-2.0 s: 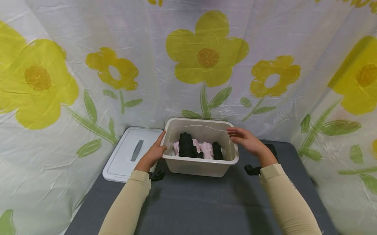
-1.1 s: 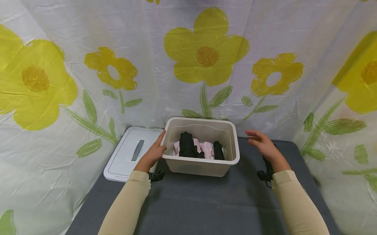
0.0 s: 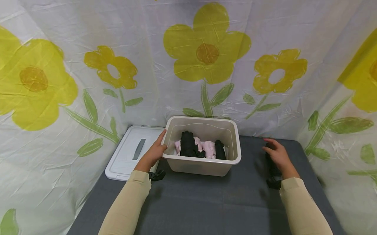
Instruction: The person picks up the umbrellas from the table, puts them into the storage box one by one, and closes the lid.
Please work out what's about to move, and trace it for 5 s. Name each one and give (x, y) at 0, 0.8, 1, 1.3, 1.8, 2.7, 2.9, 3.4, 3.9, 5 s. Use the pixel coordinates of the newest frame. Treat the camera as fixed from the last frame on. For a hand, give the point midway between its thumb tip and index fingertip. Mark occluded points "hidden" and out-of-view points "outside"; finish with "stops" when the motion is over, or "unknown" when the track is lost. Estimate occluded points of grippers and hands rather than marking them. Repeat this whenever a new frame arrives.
black folded umbrella: (273, 161) (274, 160) (275, 160) (274, 160) (274, 160) (268, 160) (266, 159) (260, 158) (254, 153) (228, 137)
right hand: (260, 142) (265, 153) (265, 154) (264, 154) (265, 155) (260, 151) (258, 150) (254, 149) (248, 144) (225, 132)

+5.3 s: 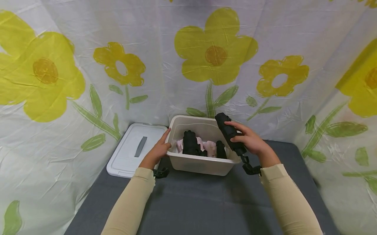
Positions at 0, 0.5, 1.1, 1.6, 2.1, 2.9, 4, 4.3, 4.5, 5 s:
black folded umbrella: (230, 134) (221, 134) (213, 139) (213, 148) (210, 148) stops
left hand: (167, 137) (167, 136) (167, 136) (167, 137) (167, 137) (166, 134) (138, 140) (138, 141) (139, 143) (138, 149)
right hand: (224, 130) (214, 131) (207, 136) (208, 138) (208, 141) (211, 141) (217, 151) (219, 155) (222, 158) (224, 163)

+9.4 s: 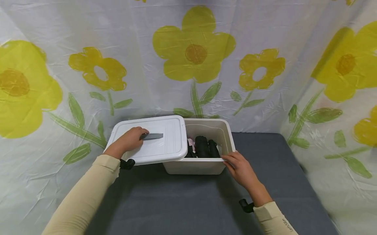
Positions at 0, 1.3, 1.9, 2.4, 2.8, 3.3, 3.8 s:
white box lid with gray handle: (148, 136) (164, 135) (171, 135) (176, 135) (180, 135) (186, 135) (191, 135)
left hand: (142, 136) (159, 134) (165, 134) (169, 134) (173, 133) (179, 134) (185, 134)
right hand: (218, 160) (220, 160) (221, 157) (225, 153) (228, 153) stops

